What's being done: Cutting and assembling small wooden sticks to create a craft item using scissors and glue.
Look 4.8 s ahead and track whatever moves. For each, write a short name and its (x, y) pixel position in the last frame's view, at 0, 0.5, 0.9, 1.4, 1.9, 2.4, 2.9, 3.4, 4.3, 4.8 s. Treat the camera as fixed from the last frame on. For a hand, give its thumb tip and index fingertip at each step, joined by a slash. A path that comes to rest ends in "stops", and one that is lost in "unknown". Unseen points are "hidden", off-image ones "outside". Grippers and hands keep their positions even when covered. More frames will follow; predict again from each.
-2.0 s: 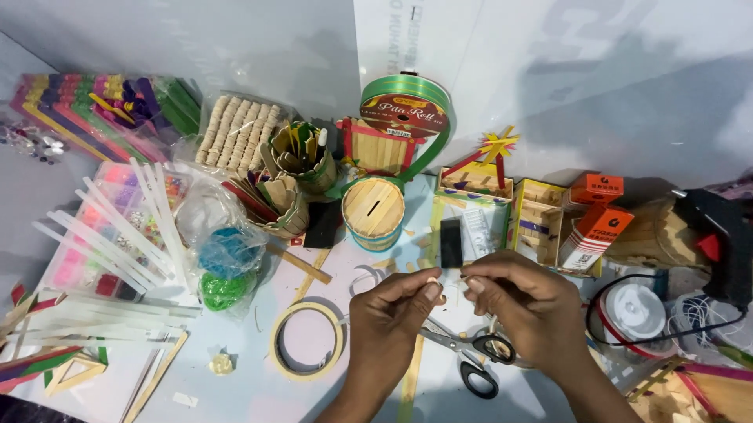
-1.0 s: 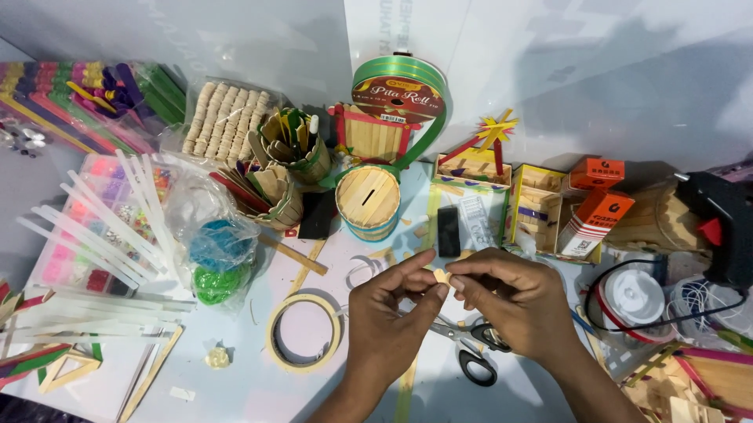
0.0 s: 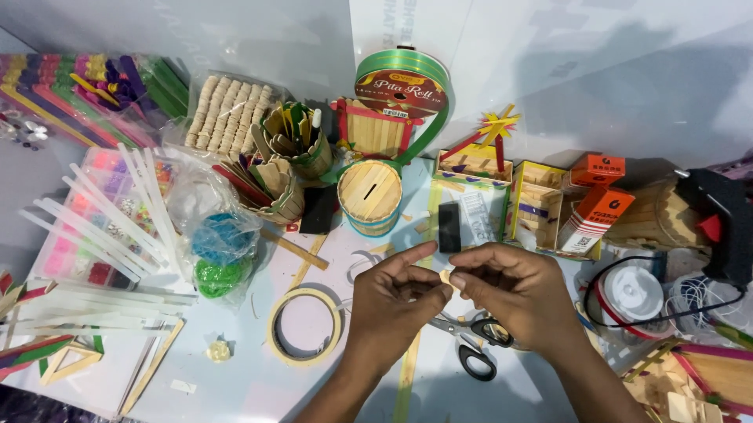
small wooden stick piece: (444, 276) (445, 279) (444, 276) (443, 273) (442, 273) (440, 270) (436, 268) (435, 267) (417, 262) (407, 261)
left hand: (450, 286)/(438, 246) (449, 286)/(436, 248) (447, 286)/(433, 247) (444, 283)/(426, 243) (443, 281)/(426, 243) (440, 280)/(421, 243) (438, 279)/(429, 254) (435, 273)/(438, 262) (413, 265)/(414, 255) (402, 260)/(403, 249)
right hand: (454, 279)/(451, 263) (451, 278)/(450, 260) (449, 277)/(452, 264) (454, 278)/(456, 265) (455, 277)/(457, 268) (455, 276)/(453, 266) (451, 275)/(450, 265) (450, 273)/(450, 265) (470, 362)/(472, 345) (478, 362)/(469, 321)

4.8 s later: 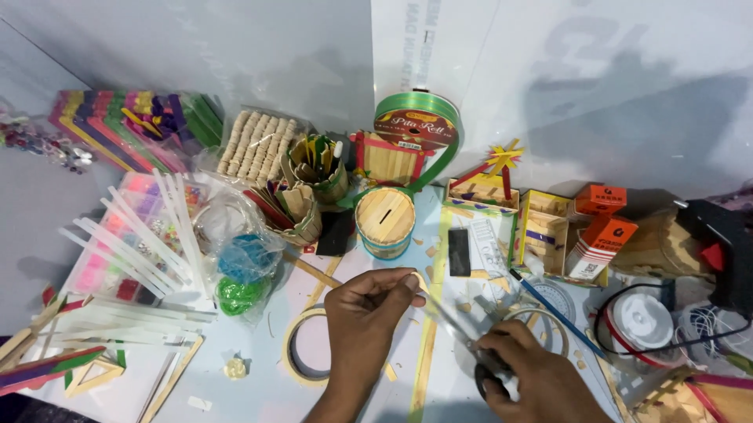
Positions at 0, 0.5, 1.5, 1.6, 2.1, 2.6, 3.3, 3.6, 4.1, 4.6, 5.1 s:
black-handled scissors: (473, 347) (471, 329) (467, 327) (467, 327) (471, 327) (473, 328) (473, 320) (473, 320) (476, 324) (479, 335) (439, 365)
small wooden stick piece: (420, 282) (438, 291) (434, 291) (434, 291) (437, 292) (448, 298) (453, 296) (453, 295) (452, 302) (436, 290) (418, 282)
left hand: (416, 281)/(416, 271) (432, 292)/(437, 282) (432, 293)/(435, 282) (432, 293)/(437, 284) (436, 291)/(442, 297) (445, 302)/(449, 299) (446, 298)/(446, 297) (452, 297)/(455, 309) (452, 303)/(456, 302) (433, 288)/(432, 285) (413, 285)/(416, 274)
right hand: (489, 386)/(479, 345) (465, 379)/(468, 327) (464, 380)/(470, 333) (464, 380)/(472, 332) (466, 378)/(474, 329) (466, 378)/(476, 325) (469, 374)/(480, 324) (466, 373)/(480, 322) (475, 372)/(485, 324) (471, 378)/(485, 340) (459, 403)/(454, 388)

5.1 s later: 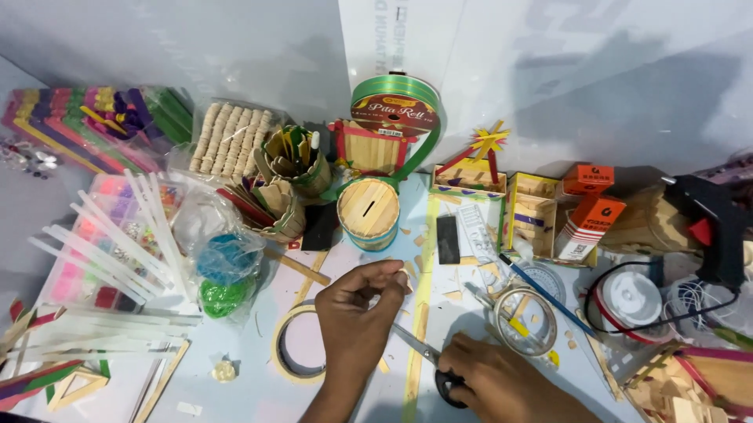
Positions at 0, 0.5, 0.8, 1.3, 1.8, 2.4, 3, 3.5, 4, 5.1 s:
small wooden stick piece: (405, 274) (409, 277) (418, 282) (433, 287) (436, 291) (435, 290) (437, 289) (438, 288) (424, 278) (424, 278)
small wooden stick piece: (453, 295) (453, 296) (456, 296) (449, 285) (445, 287) (444, 288) (445, 287) (444, 284) (434, 277) (428, 275)
left hand: (400, 277)/(403, 266) (404, 275)/(401, 260) (413, 283)/(409, 262) (433, 293)/(429, 267) (435, 296)/(432, 266) (436, 297)/(432, 266) (441, 294)/(424, 253) (440, 298)/(424, 253) (430, 291)/(409, 256) (427, 290)/(432, 292)
right hand: (453, 390)/(448, 376) (459, 300)/(456, 297) (459, 302)/(458, 304) (455, 282)/(444, 280) (446, 289)/(436, 279) (443, 292)/(434, 280) (443, 288)/(432, 260) (441, 285)/(433, 259) (449, 274)/(442, 271) (430, 276)/(430, 281)

